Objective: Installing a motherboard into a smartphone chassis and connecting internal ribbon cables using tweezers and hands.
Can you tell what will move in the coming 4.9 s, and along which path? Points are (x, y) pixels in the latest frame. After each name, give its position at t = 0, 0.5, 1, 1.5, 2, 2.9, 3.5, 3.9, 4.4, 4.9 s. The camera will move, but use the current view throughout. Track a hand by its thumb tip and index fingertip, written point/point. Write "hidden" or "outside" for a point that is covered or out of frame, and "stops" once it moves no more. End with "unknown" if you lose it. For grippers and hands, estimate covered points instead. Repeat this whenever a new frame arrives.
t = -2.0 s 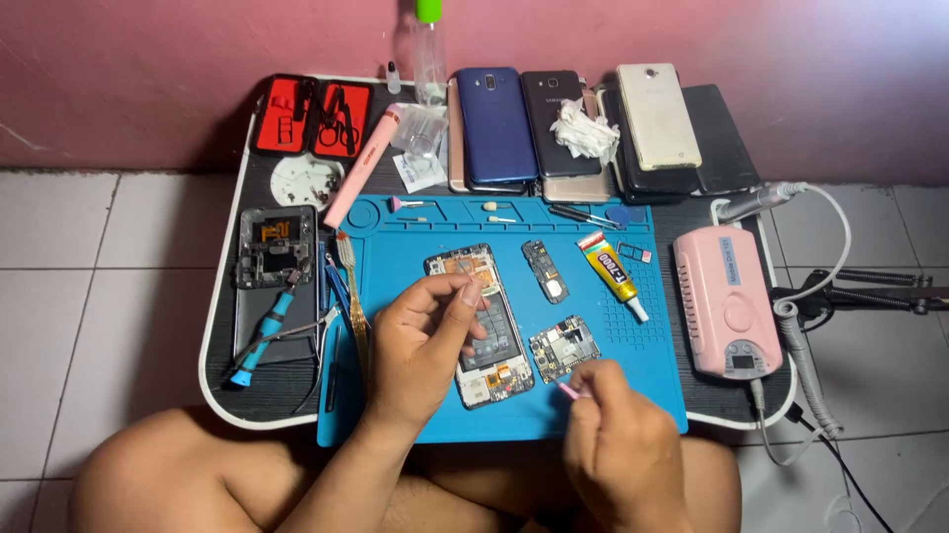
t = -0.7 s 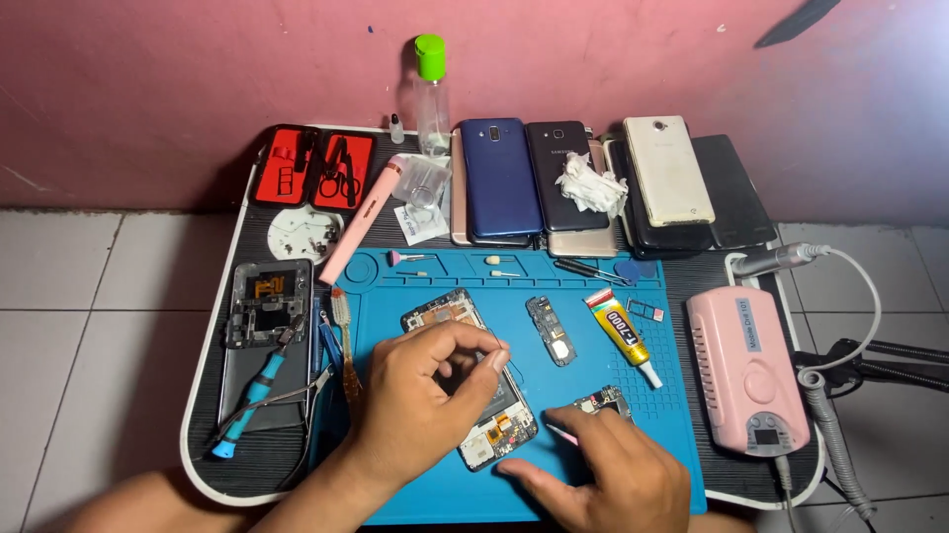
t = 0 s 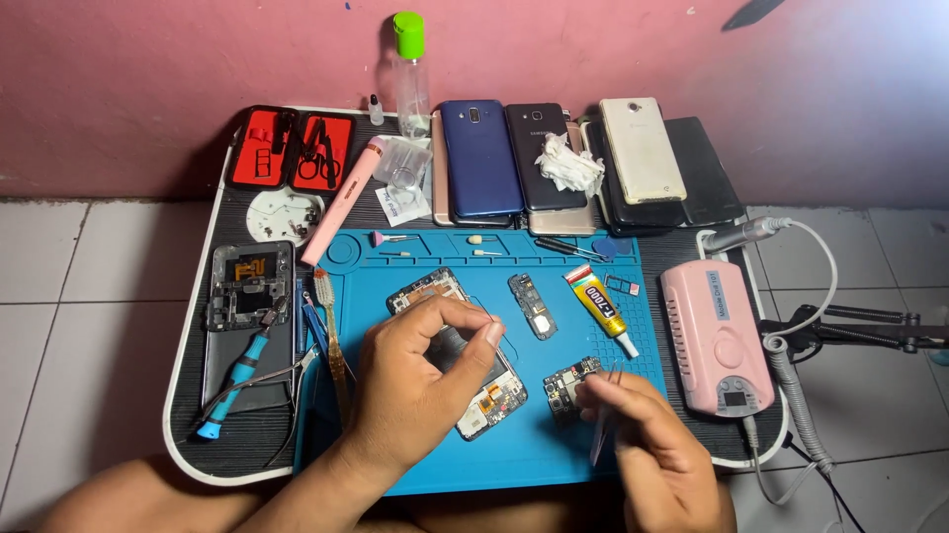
opened smartphone chassis: (457, 352) (457, 352) (457, 352) (452, 355) (435, 349) stops
pink tweezers: (601, 422) (583, 422) (611, 398) (609, 408) (543, 438) (590, 380) (578, 368) (584, 361) stops
left hand: (494, 327)/(489, 330) (510, 345)/(505, 347) (507, 355)/(515, 352) (505, 342)/(496, 358) (457, 336)/(451, 329) (481, 328)/(489, 327) (481, 321)/(483, 329) stops
right hand: (624, 438)/(591, 387) (527, 388)/(523, 364) (539, 372)/(534, 389) (560, 359)/(552, 382) (488, 423)/(528, 401) (556, 367)/(549, 348) (547, 366)/(549, 350) (557, 352)/(553, 346) stops

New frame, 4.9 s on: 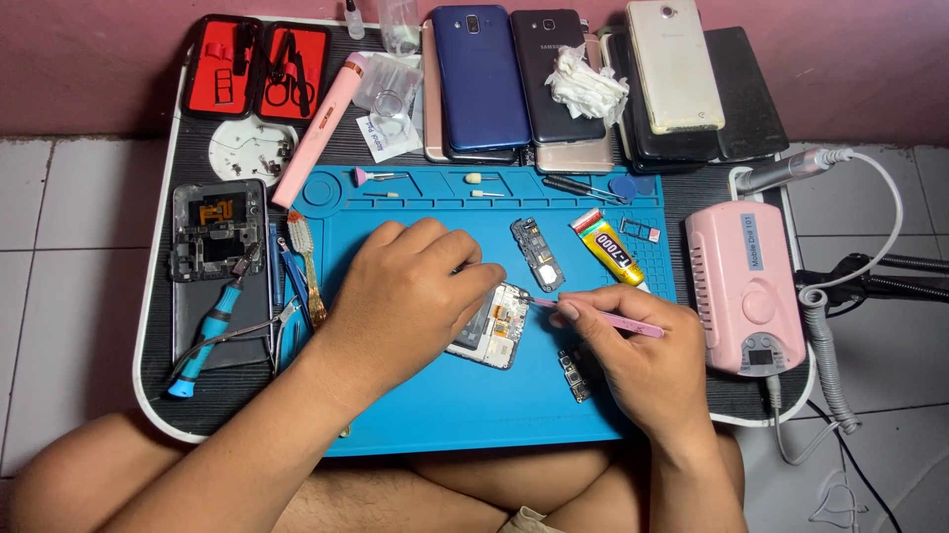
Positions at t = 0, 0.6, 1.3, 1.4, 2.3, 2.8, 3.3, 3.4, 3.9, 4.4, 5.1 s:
left hand: (490, 271)/(490, 284) (490, 270)/(490, 283) (494, 310)/(490, 296) (500, 377)/(502, 313) (509, 381)/(511, 309) stops

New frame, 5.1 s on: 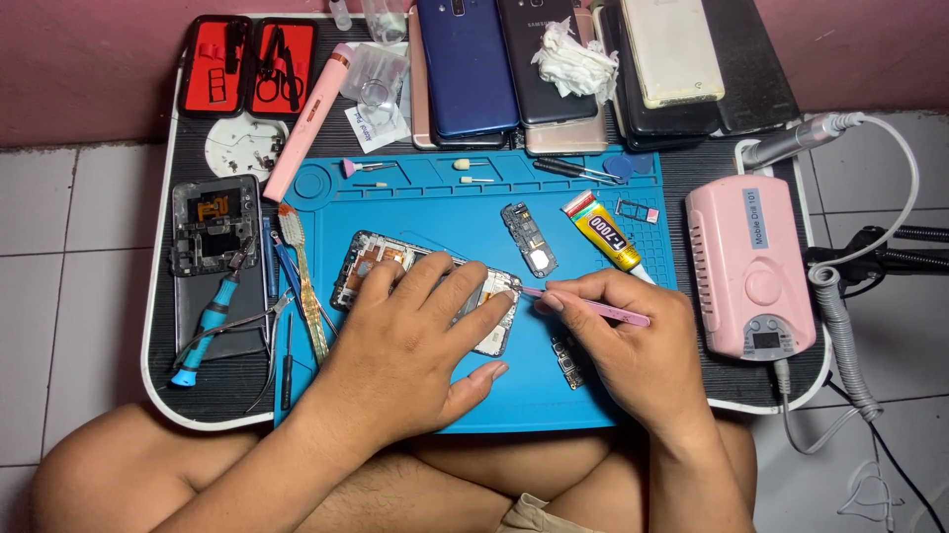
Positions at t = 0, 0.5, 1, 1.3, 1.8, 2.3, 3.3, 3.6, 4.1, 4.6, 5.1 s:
pink tweezers: (584, 303) (586, 302) (581, 302) (580, 302) (580, 304) (606, 340) (566, 274) (567, 273) (565, 270) (572, 273) (562, 288)
thin antenna cable: (457, 253) (457, 258) (456, 259) (454, 257) (454, 251) (469, 240) (492, 234) stops
right hand: (555, 298)/(548, 295) (558, 294)/(547, 293) (553, 295)/(544, 293) (552, 297)/(544, 294) (554, 298)/(546, 296) (593, 320)/(574, 298) (562, 297)/(522, 284) (563, 299)/(521, 285) (563, 302)/(522, 284) (553, 301)/(528, 281) (548, 328)/(521, 293)

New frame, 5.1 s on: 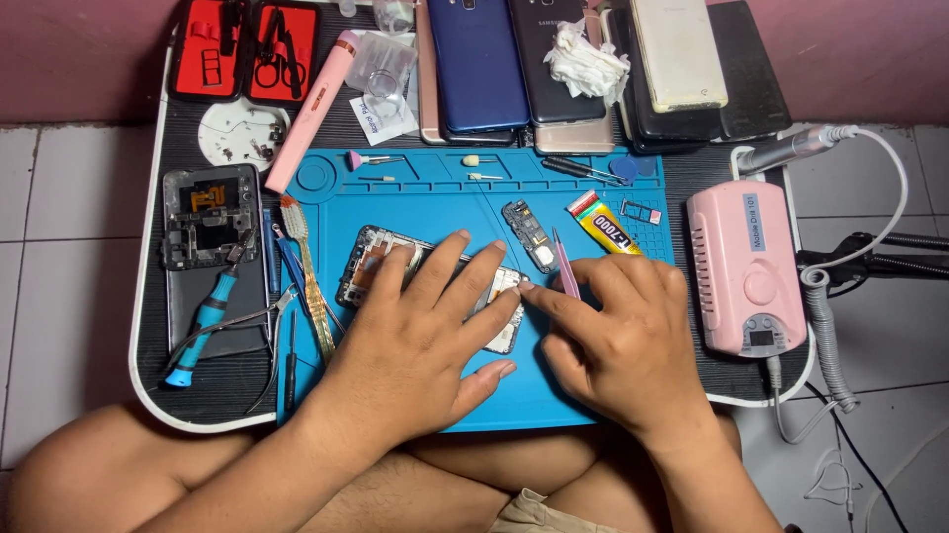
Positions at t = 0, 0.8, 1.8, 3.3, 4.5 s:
pink tweezers: (571, 286) (560, 289) (552, 309) (550, 316) (546, 315)
thin antenna cable: (500, 230) hidden hidden (476, 226) (478, 232)
left hand: (512, 367)/(515, 289) (502, 281)/(514, 259) (497, 289)/(480, 270) (491, 297)/(465, 282) (477, 314)/(466, 284)

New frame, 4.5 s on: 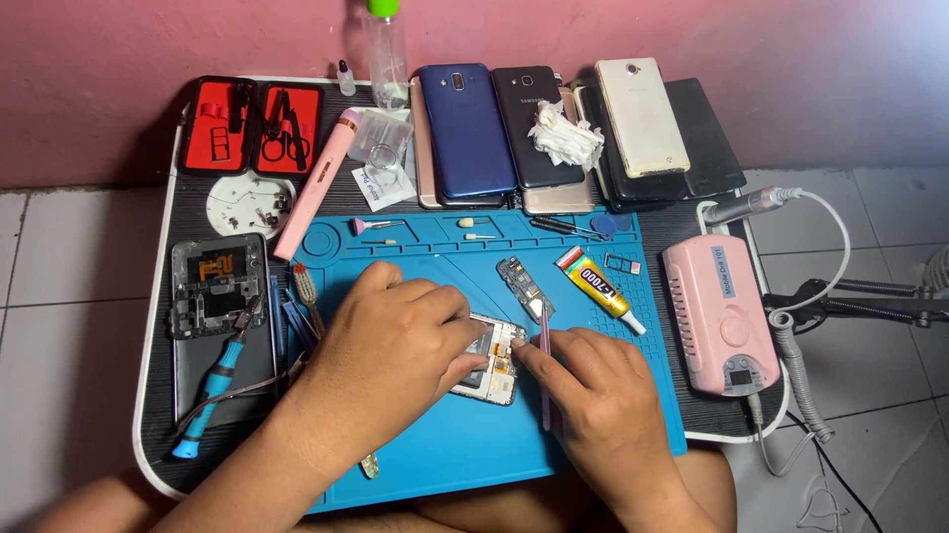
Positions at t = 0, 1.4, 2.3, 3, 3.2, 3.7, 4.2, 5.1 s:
pink tweezers: (546, 367) (579, 389) (598, 397) (517, 409) (531, 393) (650, 346) (564, 407) (565, 406)
left hand: (479, 368)/(468, 340) (505, 411)/(513, 346) (504, 417)/(502, 352) (441, 411)/(449, 332) (492, 418)/(489, 352) (492, 397)/(501, 347) (490, 419)/(505, 353) (491, 415)/(511, 356)
right hand: (546, 369)/(520, 344) (547, 379)/(547, 374) (568, 383)/(565, 377) (552, 396)/(525, 380) (564, 394)/(546, 386) (601, 363)/(621, 336) (534, 395)/(553, 394) (535, 386)/(551, 390)

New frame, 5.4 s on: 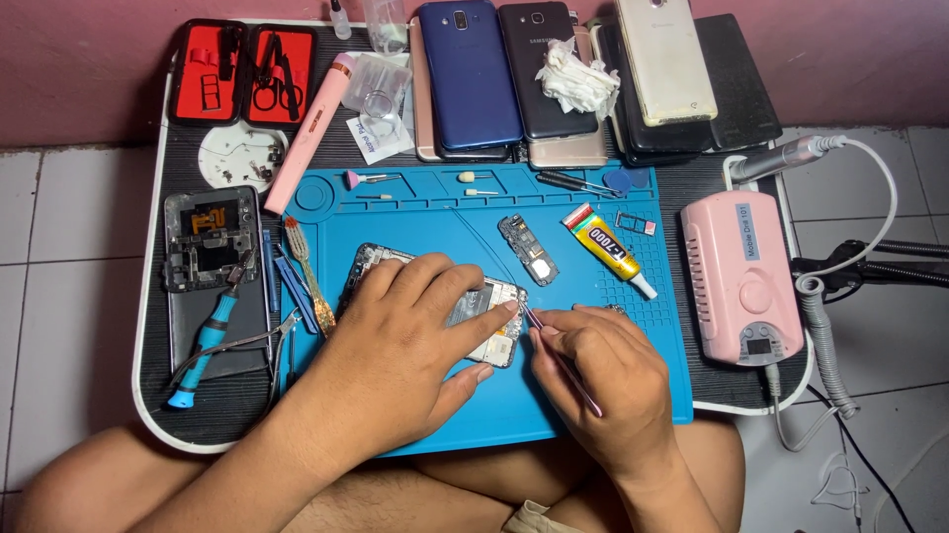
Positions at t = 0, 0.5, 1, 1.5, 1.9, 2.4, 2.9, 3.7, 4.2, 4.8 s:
pink tweezers: (564, 363) (563, 357) (566, 351) (564, 346) (594, 320) (586, 336) (580, 340) (575, 314) (571, 304) (572, 299)
thin antenna cable: (483, 247) (471, 255) (459, 262) hidden hidden hidden hidden hidden hidden hidden
right hand: (535, 340)/(550, 347) (535, 335)/(550, 339) (537, 334)/(547, 340) (534, 328)/(544, 333) (557, 311)/(570, 305) (552, 323)/(557, 324) (548, 325)/(553, 329) (543, 307)/(543, 304) (541, 300)/(541, 302) (542, 295)/(539, 299)

